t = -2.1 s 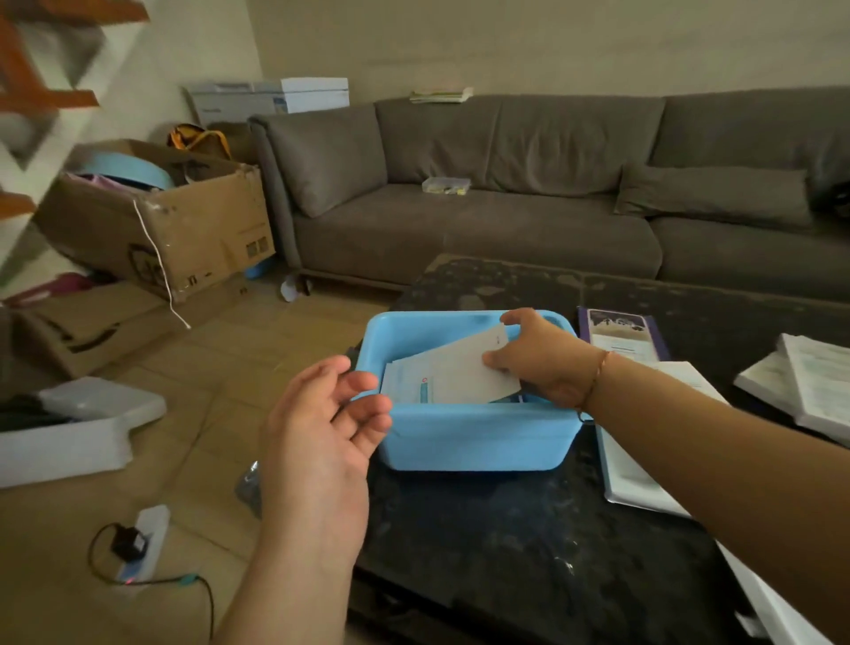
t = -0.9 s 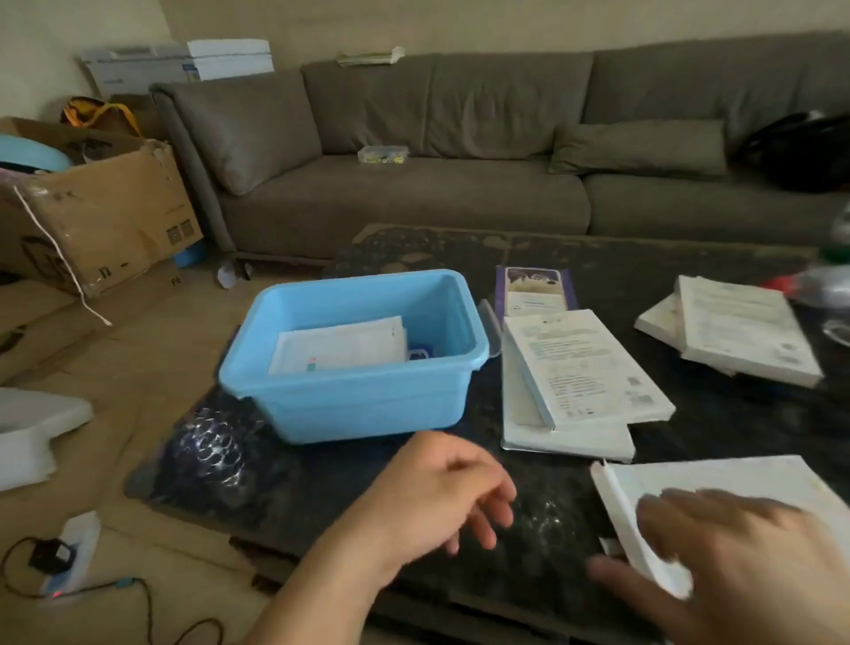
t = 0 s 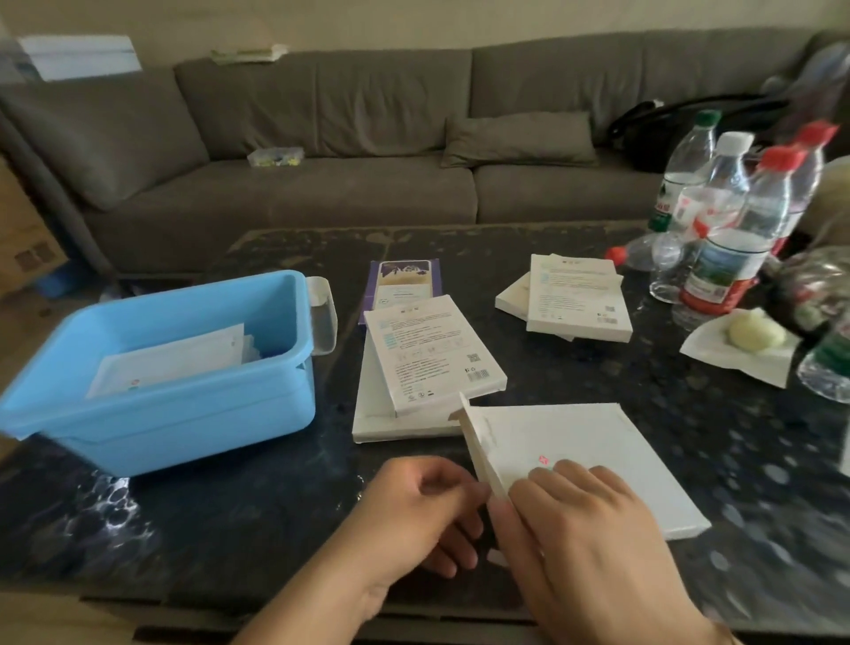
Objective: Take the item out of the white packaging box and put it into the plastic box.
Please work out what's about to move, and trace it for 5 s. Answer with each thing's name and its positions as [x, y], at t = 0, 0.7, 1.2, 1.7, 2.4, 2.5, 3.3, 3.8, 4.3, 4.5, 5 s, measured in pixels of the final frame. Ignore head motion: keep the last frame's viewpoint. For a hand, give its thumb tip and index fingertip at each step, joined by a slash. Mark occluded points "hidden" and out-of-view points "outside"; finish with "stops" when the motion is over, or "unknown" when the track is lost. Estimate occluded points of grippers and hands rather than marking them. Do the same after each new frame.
white sachet with teal label: hidden [465, 501] [333, 500] [226, 292] [169, 365] stops
white packaging box: [584, 468] [570, 463] [576, 443] [576, 443] [576, 443] [576, 443] [599, 454] [585, 449] [572, 460] [572, 463] [566, 464]
left hand: [480, 484]/[486, 499] [467, 509]/[489, 498] [262, 538]/[306, 498] [46, 355]/[35, 321] outside outside [484, 424]/[476, 405] [499, 368]/[521, 367] [536, 346]/[540, 326] [545, 342]/[542, 326] [552, 345]/[546, 333]
right hand: [501, 493]/[536, 538] [515, 485]/[553, 537] [445, 511]/[501, 523] [252, 278]/[274, 217] [176, 339]/[223, 291] [197, 322]/[220, 282] [588, 464]/[586, 500] [726, 347]/[669, 379] [678, 365]/[653, 350] [689, 370]/[656, 351] [627, 381]/[632, 375]

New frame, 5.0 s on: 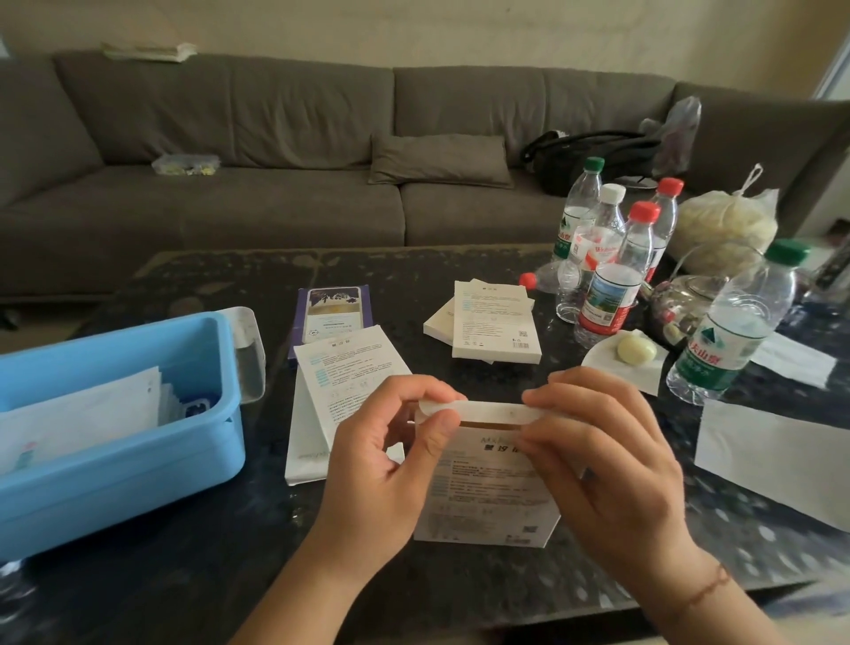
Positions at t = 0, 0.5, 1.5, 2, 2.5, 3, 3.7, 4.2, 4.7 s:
white packaging box: [491, 477] [493, 478] [495, 476] [494, 476] [499, 472] [505, 475] [501, 478] [513, 475] [513, 474]
left hand: [462, 407]/[458, 392] [462, 409]/[462, 394] [461, 409]/[466, 394] [459, 406]/[463, 393] [474, 409]/[474, 403] [506, 419]/[490, 402] [501, 415]/[493, 399] [500, 422]/[517, 403] [510, 433]/[519, 399]
right hand: [526, 425]/[530, 421] [511, 433]/[513, 414] [537, 427]/[534, 429] [533, 429]/[534, 432] [537, 424]/[534, 426] [538, 423]/[533, 430] [535, 453]/[522, 454] [523, 492]/[534, 482] [550, 456]/[582, 416]

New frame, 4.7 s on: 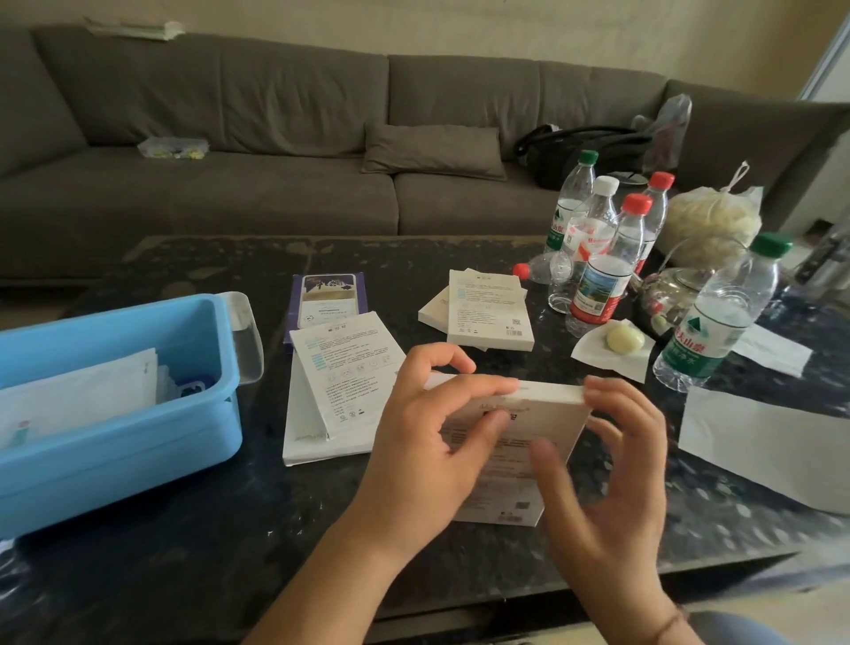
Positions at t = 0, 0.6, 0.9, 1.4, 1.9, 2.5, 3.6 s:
white packaging box: [509, 452] [507, 451] [498, 454] [487, 460] [481, 437] [354, 348] [361, 360]
white packaging box: [489, 310] [489, 310] [489, 310] [489, 310] [489, 310] [489, 310] [466, 343]
left hand: [508, 410]/[517, 377] [491, 436]/[514, 378] [486, 431]/[489, 352] [518, 420]/[497, 374] [472, 397]/[455, 335] [388, 408]/[359, 346] [439, 424]/[424, 367]
right hand: [546, 432]/[577, 394] [570, 406]/[575, 384] [511, 386]/[514, 371] [506, 415]/[505, 380] [509, 485]/[510, 425] [406, 405]/[385, 385] [515, 384]/[501, 366]

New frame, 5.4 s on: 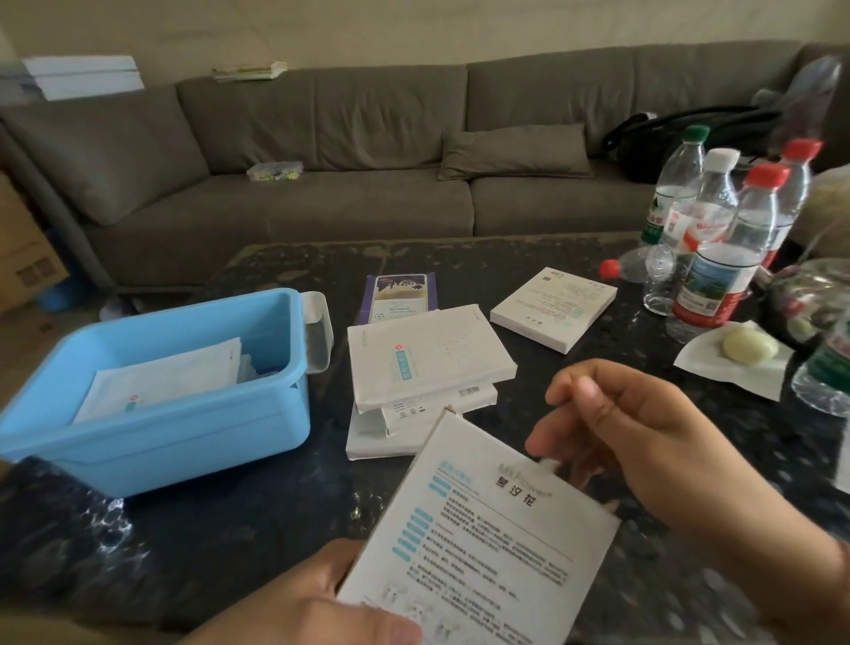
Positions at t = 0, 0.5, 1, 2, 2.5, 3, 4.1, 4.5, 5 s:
white packaging box: hidden [463, 542] [454, 549] [585, 428] [476, 521] [404, 600] [458, 529] [503, 514] [500, 529]
right hand: [562, 374]/[543, 406] [528, 497]/[511, 423] [513, 428]/[492, 418] [784, 407]/[697, 365] [538, 566]/[587, 451] outside [543, 488]/[544, 473] [567, 487]/[583, 456] [371, 636]/[413, 564]

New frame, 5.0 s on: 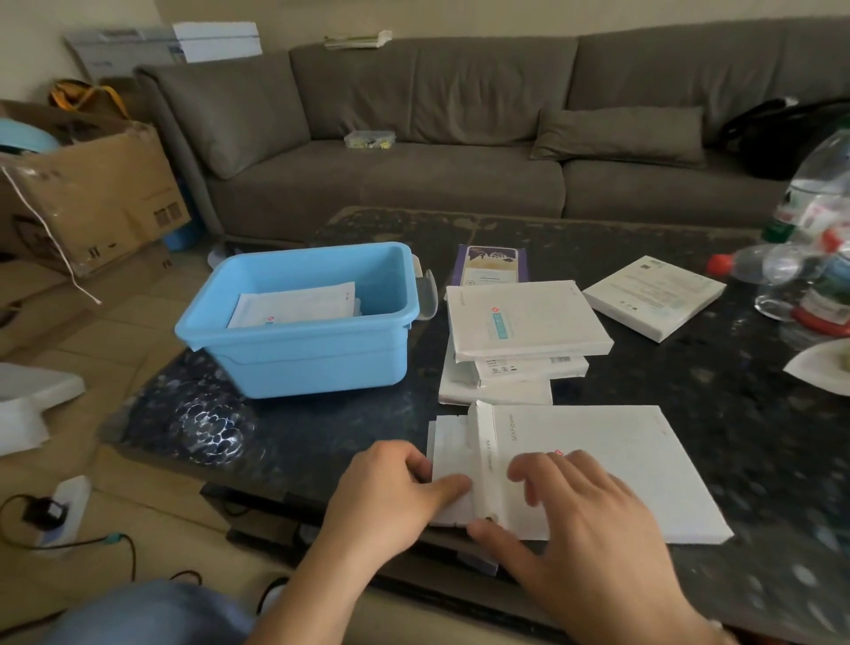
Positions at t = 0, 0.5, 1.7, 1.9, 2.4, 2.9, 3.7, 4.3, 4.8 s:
white packaging box: [598, 472] [596, 472] [383, 340] [383, 340] [383, 340] [383, 340] [383, 340] [383, 340] [583, 457]
white sachet with teal label: [454, 465] [445, 464] [276, 294] [280, 303] [290, 312] [290, 316] [292, 314] stops
white sachet with teal label: hidden hidden [431, 421] [431, 421] [431, 421] [431, 421] [431, 421] [431, 421] [454, 460]
left hand: [474, 471]/[438, 481] [423, 466]/[444, 455] [208, 257]/[209, 256] [208, 259]/[211, 259] [268, 356]/[257, 276] [266, 338]/[255, 268] [264, 339]/[252, 270] [257, 299]/[241, 276] [449, 453]/[440, 471]
right hand: [470, 536]/[505, 491] [487, 492]/[514, 481] [313, 281]/[321, 256] [309, 297]/[331, 274] [258, 310]/[289, 313] [259, 318]/[282, 322] [300, 299]/[327, 316] [336, 234]/[342, 227] [471, 529]/[518, 519]

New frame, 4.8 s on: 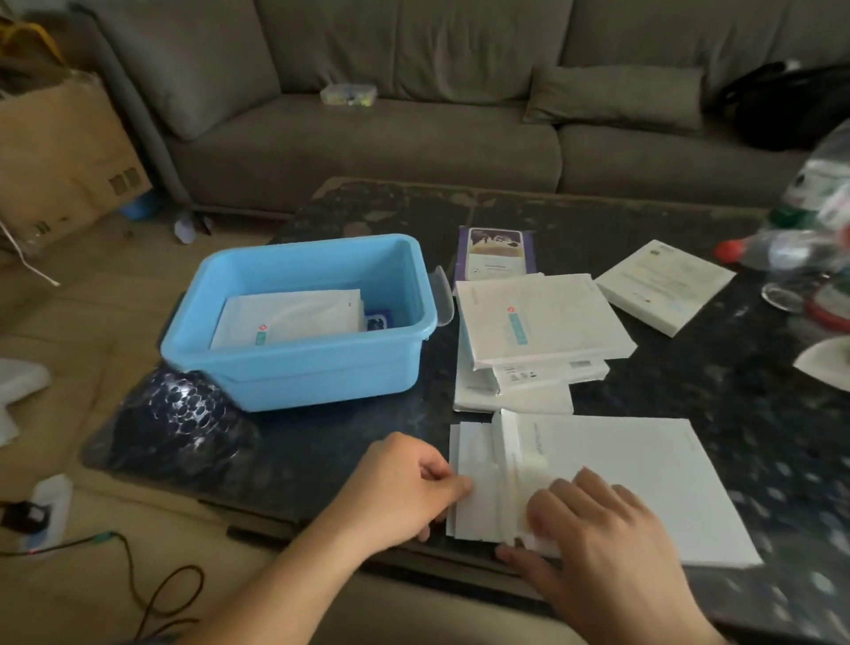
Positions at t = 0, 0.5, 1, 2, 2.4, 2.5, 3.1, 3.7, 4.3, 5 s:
white packaging box: [622, 485] [629, 485] [629, 487] [503, 429] [503, 429] [503, 429] [616, 484] [623, 486] [529, 457] [529, 457]
white sachet with teal label: [479, 481] [489, 481] [390, 440] [281, 306] [281, 316] [283, 316] [283, 316] [283, 316] hidden hidden
white sachet with teal label: hidden hidden [482, 458] [482, 458] [482, 458] [482, 458] [484, 482] [450, 460] [364, 309] [297, 314]
left hand: [474, 474]/[464, 491] [467, 474]/[452, 507] [346, 388]/[376, 395] [61, 272]/[85, 258] [84, 265]/[95, 272] [124, 259]/[130, 288] [483, 462]/[469, 485] [414, 423]/[438, 431] [272, 271]/[292, 262] [170, 259]/[174, 253]
right hand: [503, 556]/[550, 544] [527, 518]/[554, 541] [515, 526]/[554, 545] [300, 299]/[314, 259] [314, 291]/[328, 259] [328, 265]/[329, 244] [500, 552]/[532, 511] [514, 526]/[539, 513] [399, 300]/[413, 255] [310, 287]/[329, 296]

